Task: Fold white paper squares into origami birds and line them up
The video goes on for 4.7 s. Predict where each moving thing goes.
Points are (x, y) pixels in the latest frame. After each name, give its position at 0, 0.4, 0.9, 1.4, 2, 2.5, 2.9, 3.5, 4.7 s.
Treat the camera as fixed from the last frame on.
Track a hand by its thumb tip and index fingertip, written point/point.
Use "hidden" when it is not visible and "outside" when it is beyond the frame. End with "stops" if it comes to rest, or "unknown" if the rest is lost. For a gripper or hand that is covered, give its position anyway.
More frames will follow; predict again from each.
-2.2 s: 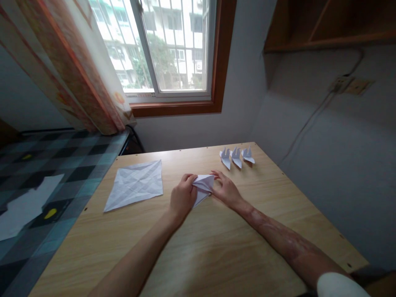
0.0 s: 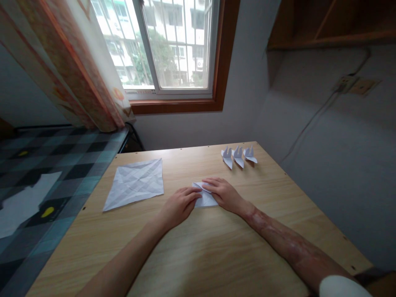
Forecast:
folded white origami paper: (204, 195) (202, 193) (203, 193) (201, 191) (199, 187) (199, 186) (199, 188) (200, 189) (199, 193)
left hand: (195, 201)/(204, 199) (191, 196)/(200, 185) (191, 197)/(200, 187) (191, 197)/(197, 186) (198, 201)/(193, 191) (196, 196)/(191, 193) (196, 198)/(195, 194) (196, 198)/(196, 194) (189, 194)/(195, 193)
right hand: (210, 192)/(199, 188) (205, 205)/(197, 186) (211, 215)/(202, 190) (202, 207)/(197, 183) (200, 206)/(199, 194) (201, 206)/(201, 198) (202, 204)/(203, 199) (204, 199)/(203, 199) (203, 202)/(203, 194)

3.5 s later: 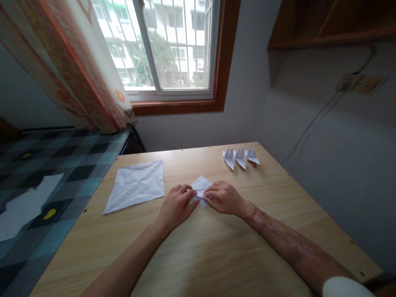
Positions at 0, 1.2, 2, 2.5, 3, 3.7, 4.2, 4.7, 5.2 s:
folded white origami paper: (201, 191) (201, 195) (203, 196) (203, 205) (198, 205) (200, 195) (201, 196) (199, 195) (199, 194)
right hand: (206, 201)/(205, 201) (204, 204)/(205, 196) (204, 205)/(202, 183) (208, 195)/(203, 183) (208, 192)/(208, 194) (209, 188)/(211, 191) (208, 192)/(213, 197) (205, 208)/(194, 197) (206, 197)/(203, 198)

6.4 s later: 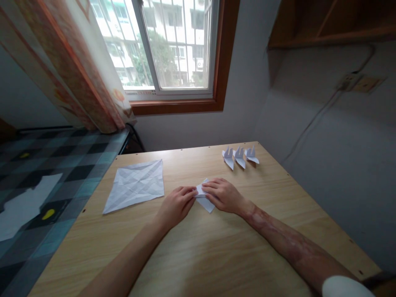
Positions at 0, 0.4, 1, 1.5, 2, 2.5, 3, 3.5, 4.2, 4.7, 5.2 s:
folded white origami paper: (204, 196) (202, 194) (205, 191) (205, 193) (206, 193) (206, 193) (199, 192) (197, 191) (196, 192) stops
left hand: (194, 199)/(200, 194) (188, 191)/(191, 191) (192, 193)/(192, 184) (195, 196)/(199, 196) (195, 196)/(199, 196) (195, 197)/(199, 197) (193, 197)/(198, 196) (195, 195)/(196, 195) (187, 186)/(181, 199) (189, 193)/(186, 188) (189, 192)/(187, 189)
right hand: (207, 197)/(200, 191) (206, 206)/(200, 187) (209, 187)/(208, 177) (209, 189)/(209, 181) (210, 188)/(209, 182) (213, 183)/(215, 188) (205, 209)/(196, 198) (206, 198)/(200, 193) (208, 195)/(201, 193) (211, 195)/(202, 180) (209, 197)/(196, 194)

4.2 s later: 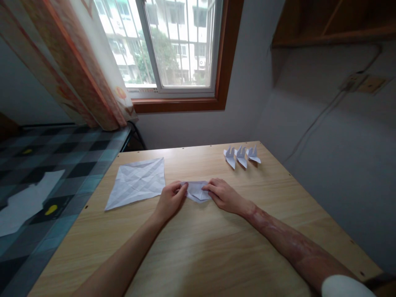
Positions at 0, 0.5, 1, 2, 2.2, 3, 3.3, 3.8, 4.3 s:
left hand: (188, 185)/(183, 197) (190, 191)/(187, 186) (190, 190)/(188, 187) (191, 199)/(194, 200) (196, 201)/(196, 201) (190, 197)/(193, 197) (193, 204)/(200, 202) (194, 201)/(201, 198) (192, 199)/(197, 199)
right hand: (209, 193)/(202, 192) (213, 194)/(203, 178) (210, 196)/(197, 193) (206, 199)/(204, 200) (205, 198)/(205, 200) (211, 193)/(205, 187) (211, 194)/(201, 185) (207, 198)/(200, 195) (206, 206)/(202, 198)

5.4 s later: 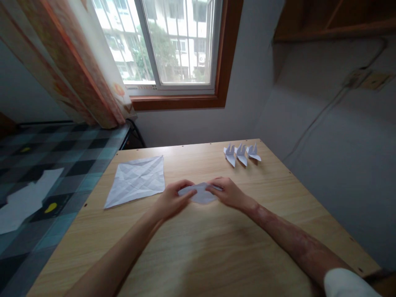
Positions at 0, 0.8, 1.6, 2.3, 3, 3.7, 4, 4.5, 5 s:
left hand: (196, 192)/(195, 191) (194, 190)/(194, 192) (197, 203)/(201, 200) (197, 200)/(202, 201) (198, 198)/(200, 198) (196, 197)/(199, 198) (197, 194)/(198, 197) stops
right hand: (206, 189)/(203, 190) (207, 186)/(209, 187) (209, 192)/(206, 196) (205, 198)/(200, 184) (204, 199)/(199, 196) (203, 198)/(202, 196) (202, 193)/(203, 196) stops

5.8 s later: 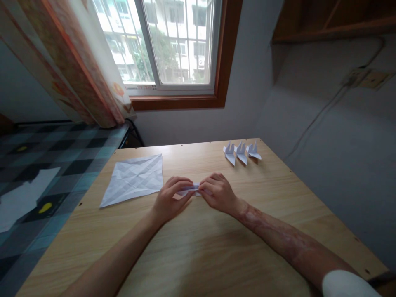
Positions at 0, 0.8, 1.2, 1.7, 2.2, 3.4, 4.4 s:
folded white origami paper: (194, 189) (198, 187) (197, 187) (195, 188) (196, 189) (199, 184) (199, 181)
left hand: (192, 192)/(192, 187) (196, 187)/(195, 187) (195, 186)/(189, 183) (193, 183)/(190, 182) (192, 183)/(192, 182) (197, 188)/(197, 183) (195, 186)/(193, 185)
right hand: (199, 192)/(199, 193) (197, 191)/(201, 185) (199, 186)/(201, 183) (201, 189)/(198, 181) (199, 190)/(198, 183) (199, 186)/(197, 182) (208, 176)/(207, 173)

